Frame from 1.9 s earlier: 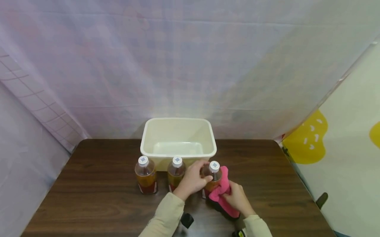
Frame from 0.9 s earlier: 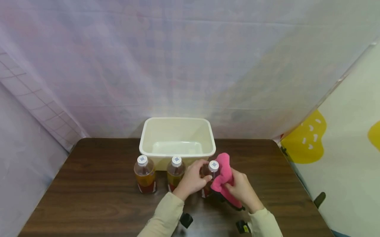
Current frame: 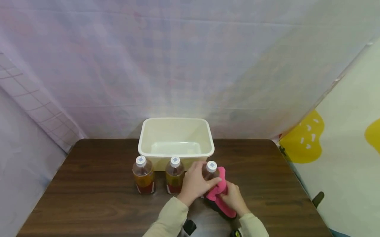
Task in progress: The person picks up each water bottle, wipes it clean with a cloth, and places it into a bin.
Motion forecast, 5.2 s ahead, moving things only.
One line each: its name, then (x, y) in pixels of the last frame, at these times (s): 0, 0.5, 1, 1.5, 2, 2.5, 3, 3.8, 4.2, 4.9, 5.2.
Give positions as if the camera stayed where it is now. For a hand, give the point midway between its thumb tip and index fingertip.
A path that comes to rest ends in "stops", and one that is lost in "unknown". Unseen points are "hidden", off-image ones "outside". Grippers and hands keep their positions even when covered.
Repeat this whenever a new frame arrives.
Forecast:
pink cleaning cloth: (220, 193) (228, 191) (233, 181) (226, 175) (224, 176) (224, 184) (221, 194) (223, 188) (225, 179) (224, 183) (221, 193)
right hand: (224, 189) (232, 188) (238, 181) (228, 172) (227, 175) (228, 183) (226, 191) (226, 186) (227, 177) (227, 182) (226, 189)

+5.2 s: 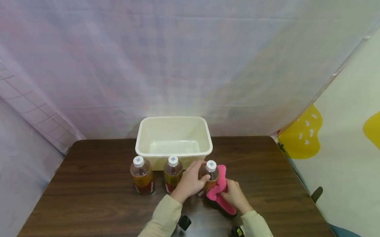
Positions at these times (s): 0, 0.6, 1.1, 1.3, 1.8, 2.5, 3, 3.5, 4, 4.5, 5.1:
pink cleaning cloth: (220, 191) (221, 191) (222, 178) (221, 176) (222, 183) (220, 193) (241, 186) (239, 191) (239, 192) (241, 195) (241, 196)
right hand: (225, 187) (223, 186) (226, 176) (225, 175) (228, 182) (226, 188) (248, 184) (244, 191) stops

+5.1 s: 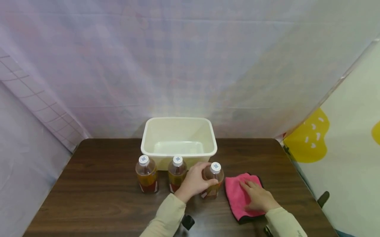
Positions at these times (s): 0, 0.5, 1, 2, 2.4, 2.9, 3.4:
white-capped bottle of amber drink: (213, 181) (213, 181) (213, 181) (213, 180) (213, 179) (208, 155) (201, 122)
left hand: (220, 171) (220, 171) (220, 172) (221, 170) (221, 167) (217, 141) (210, 112)
right hand: (246, 193) (241, 172) (223, 155) (217, 153) (217, 153) (221, 153) (217, 154)

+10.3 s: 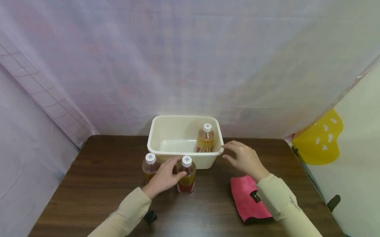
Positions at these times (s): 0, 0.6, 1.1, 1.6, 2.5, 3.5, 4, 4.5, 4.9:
pink cleaning cloth: (252, 198) (252, 198) (252, 198) (252, 198) (254, 198) (249, 199) (248, 200) (240, 190) (221, 182)
right hand: (227, 151) (250, 172) (248, 192) (247, 195) (247, 196) (247, 197) (250, 200) (248, 191) (228, 180)

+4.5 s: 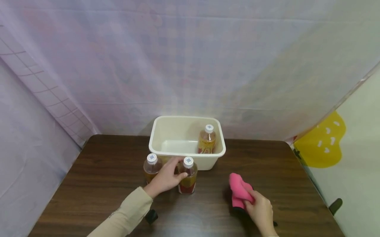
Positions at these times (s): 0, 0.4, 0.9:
pink cleaning cloth: (241, 192) (223, 183) (206, 176)
right hand: (249, 192) (230, 182) (212, 173)

